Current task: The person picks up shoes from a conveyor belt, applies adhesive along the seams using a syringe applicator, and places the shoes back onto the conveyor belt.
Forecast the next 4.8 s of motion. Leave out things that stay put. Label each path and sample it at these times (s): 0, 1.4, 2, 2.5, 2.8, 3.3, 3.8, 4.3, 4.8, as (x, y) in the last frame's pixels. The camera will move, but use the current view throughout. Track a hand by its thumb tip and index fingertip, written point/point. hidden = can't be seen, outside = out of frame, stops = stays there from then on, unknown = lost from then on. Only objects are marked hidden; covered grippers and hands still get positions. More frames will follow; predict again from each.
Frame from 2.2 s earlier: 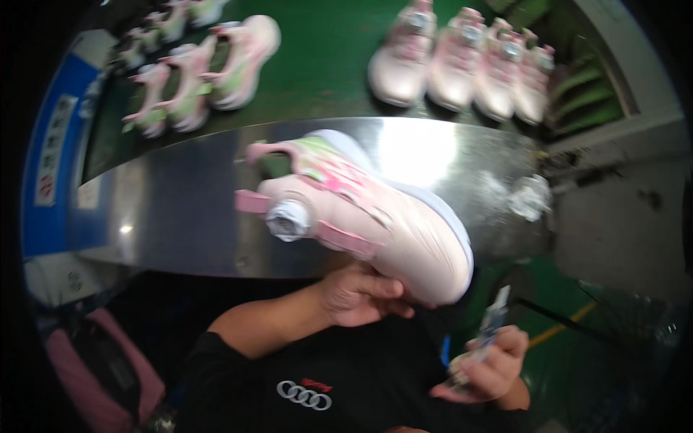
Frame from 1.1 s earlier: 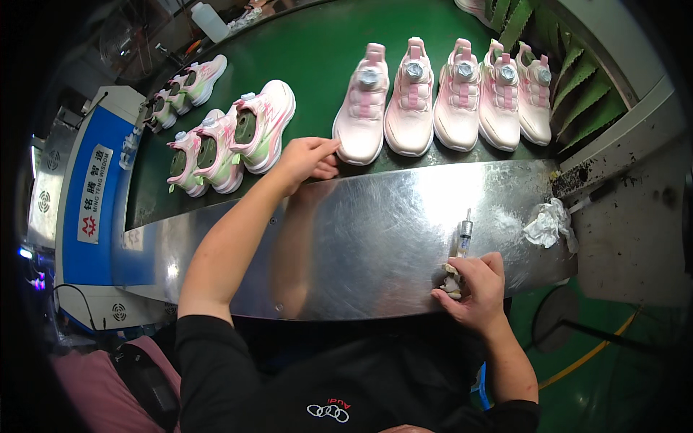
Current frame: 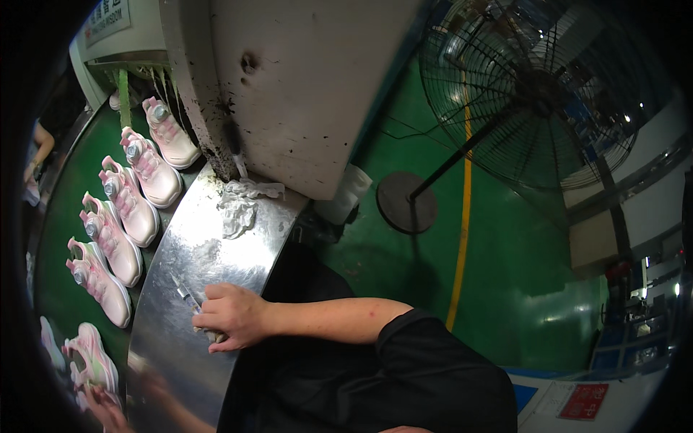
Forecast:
clear syringe applicator with taped grip: (193, 303) (208, 306) (139, 387) (135, 392) (137, 385) (153, 373) (173, 372) (200, 380) (227, 381)
pink and green sneaker with dial: (94, 363) (151, 376) (177, 382) (185, 379) (178, 382) (158, 391) (144, 391) (138, 388) (139, 385)
left hand: (88, 388)/(91, 382) (119, 375)/(106, 346) (158, 410)/(118, 377) (164, 414)/(120, 379) (158, 409)/(117, 376) (138, 405)/(115, 365) (121, 400)/(116, 361) (112, 395)/(115, 363) (110, 389)/(113, 362)
right hand: (216, 348)/(201, 324) (246, 344)/(218, 300) (140, 395)/(134, 396) (140, 416)/(130, 399) (153, 412)/(140, 395) (188, 402)/(159, 380) (212, 398)/(180, 379) (236, 405)/(212, 388) (272, 405)/(236, 390)

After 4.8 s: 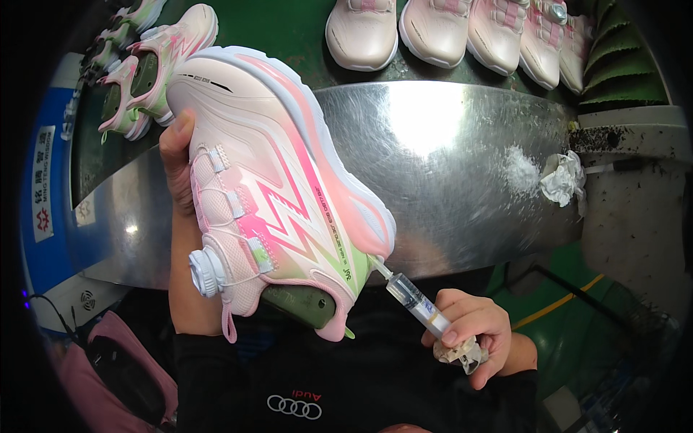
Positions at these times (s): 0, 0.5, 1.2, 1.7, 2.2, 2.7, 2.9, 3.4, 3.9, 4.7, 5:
clear syringe applicator with taped grip: (422, 309) (418, 307) (394, 272) (382, 280) (385, 301) (419, 371) (451, 383) (495, 377) (480, 359) (468, 349) (455, 359)
pink and green sneaker with dial: (276, 189) (276, 190) (242, 209) (248, 238) (285, 252) (304, 251) (321, 248) (362, 252) (376, 234) (375, 227) (366, 213)
left hand: (173, 118)/(227, 90) (171, 120)/(233, 82) (169, 219)/(177, 183) (184, 294)/(187, 256) (268, 350)/(271, 285) (315, 353)/(340, 298) (349, 348)/(378, 297) (419, 319)/(442, 251) (433, 294)/(458, 258) (434, 296)/(467, 271) (406, 276)/(432, 252)
right hand: (473, 393)/(440, 340) (462, 387)/(433, 337) (419, 362)/(408, 307) (401, 366)/(395, 315) (402, 387)/(395, 340) outside/(426, 406) outside/(455, 422) outside/(484, 415) (437, 415)/(456, 394) (431, 380)/(444, 376) (432, 401)/(444, 394)

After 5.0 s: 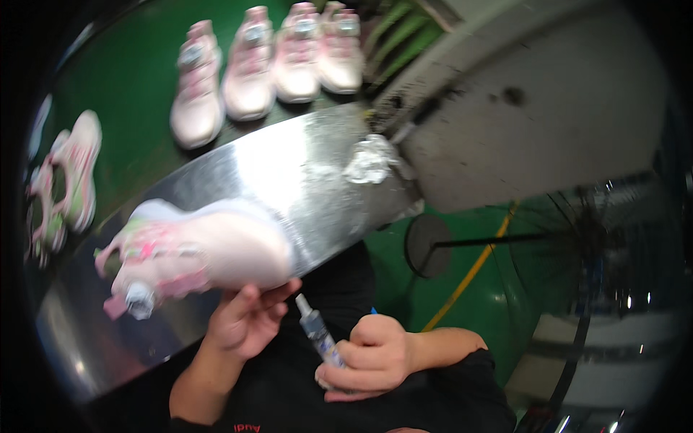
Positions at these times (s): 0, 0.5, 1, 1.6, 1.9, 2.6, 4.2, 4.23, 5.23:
clear syringe applicator with taped grip: (323, 341) (300, 241) (326, 219) (263, 184) (242, 188) (227, 193) (339, 185) (340, 182) (324, 180)
pink and green sneaker with dial: (200, 251) (133, 310) (166, 254) (178, 265) (180, 266) (180, 266) (173, 268) (173, 269) (178, 97)
left hand: (246, 288)/(264, 264) (123, 395)/(125, 367) (99, 223)/(120, 206) (115, 215)/(138, 203) (113, 219)/(130, 212) unknown
right hand: (332, 386)/(327, 373) (299, 295)/(297, 249) (332, 273)/(324, 222) (255, 245)/(266, 170) (239, 248)/(244, 173) (232, 255)/(227, 181) (333, 235)/(338, 182) (331, 233)/(335, 182) (323, 230)/(322, 187)

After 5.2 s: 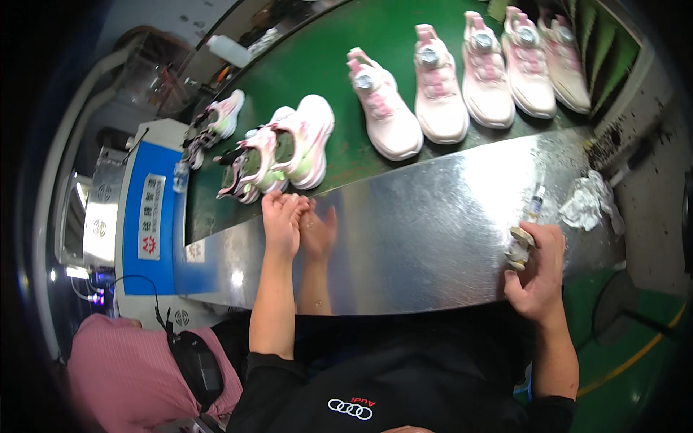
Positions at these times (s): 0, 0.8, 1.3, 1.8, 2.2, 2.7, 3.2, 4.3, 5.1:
clear syringe applicator with taped grip: (530, 220) (520, 225) (538, 248) (514, 272) (406, 290) (352, 290) (347, 288) (405, 300) (429, 348)
pink and green sneaker with dial: (305, 143) (314, 217) (349, 231) (352, 251) (337, 277) (326, 293) (323, 292) (331, 263) (350, 261)
left hand: (300, 195)/(291, 186) (309, 269)/(275, 227) (300, 181)/(309, 182) (311, 208)/(320, 175) (314, 259)/(312, 206) (314, 292)/(313, 233) (315, 291)/(310, 231) (291, 233)/(315, 194) (290, 211)/(322, 196)
right hand: (515, 271)/(526, 228) (498, 268)/(517, 228) (518, 286)/(538, 245) (515, 338)/(526, 265) (486, 432)/(423, 300) outside/(356, 305) (406, 432)/(353, 305) (447, 395)/(416, 323) (451, 428)/(433, 372)

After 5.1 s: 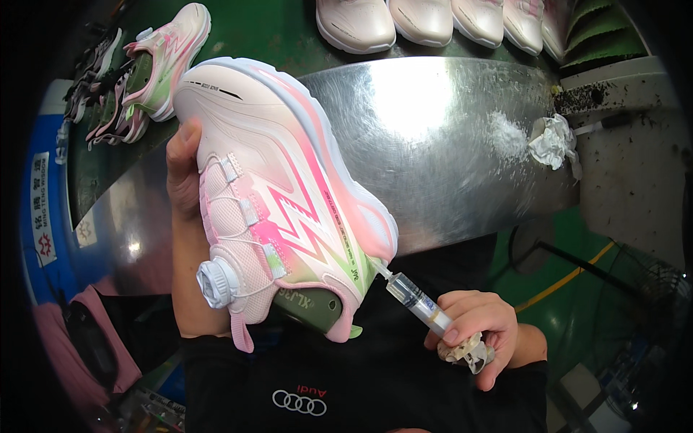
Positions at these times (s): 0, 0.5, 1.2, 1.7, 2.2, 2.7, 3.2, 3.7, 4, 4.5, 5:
clear syringe applicator with taped grip: (423, 307) (422, 305) (397, 279) (383, 281) (389, 300) (449, 361) (496, 367) (485, 358) (476, 348) (475, 351) (479, 167)
pink and green sneaker with dial: (281, 195) (274, 201) (246, 225) (268, 257) (301, 256) (321, 254) (361, 249) (373, 235) (373, 222) (352, 215) (290, 232)
left hand: (184, 128)/(232, 101) (182, 117)/(234, 94) (162, 205)/(178, 190) (202, 307)/(212, 275) (284, 355)/(287, 284) (345, 345)/(373, 285) (416, 321)/(431, 245) (429, 300)/(445, 229) (429, 288)/(458, 258) (418, 290)/(451, 254) (267, 329)/(289, 251)
right hand: (481, 396)/(443, 340) (474, 388)/(439, 335) (430, 363)/(410, 313) (408, 365)/(398, 317) (414, 394)/(401, 341) outside/(454, 398) outside/(493, 406) (454, 416)/(467, 393) (439, 392)/(455, 382) (439, 392)/(457, 388) (444, 220)/(472, 181)

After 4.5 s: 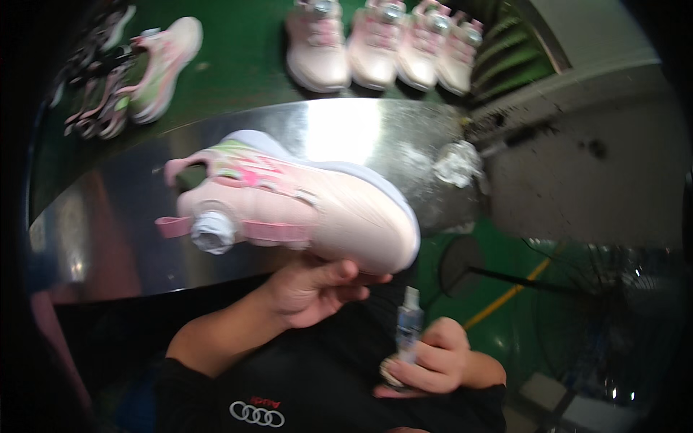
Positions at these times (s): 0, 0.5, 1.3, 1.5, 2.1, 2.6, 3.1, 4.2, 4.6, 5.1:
clear syringe applicator with taped grip: (407, 333) (397, 183) (393, 180) (389, 183) (400, 185) (436, 210) (432, 207) (317, 188) (345, 196) (352, 217)
pink and green sneaker with dial: (295, 206) (244, 221) (291, 40) stops
pink and green sneaker with dial: (162, 69) (162, 69) (186, 54) (179, 58) (196, 167) (193, 171) (263, 185) (268, 225) (261, 216) (245, 203)
left hand: (345, 266)/(372, 242) (217, 309)/(238, 249) (174, 85)/(157, 61) (168, 79)/(154, 53) (162, 229)/(139, 170) (186, 89)/(193, 101) (215, 131)/(239, 92) (228, 232)/(230, 136) (219, 205)/(221, 123) (193, 170)/(218, 110)
right hand: (381, 379)/(396, 365) (369, 229)/(391, 194) (365, 224)/(386, 190) (360, 227)/(382, 194) (372, 228)/(394, 193) (421, 243)/(434, 207) (492, 287)/(440, 211) (541, 296)/(366, 207) (501, 304)/(383, 221) (446, 305)/(374, 239)

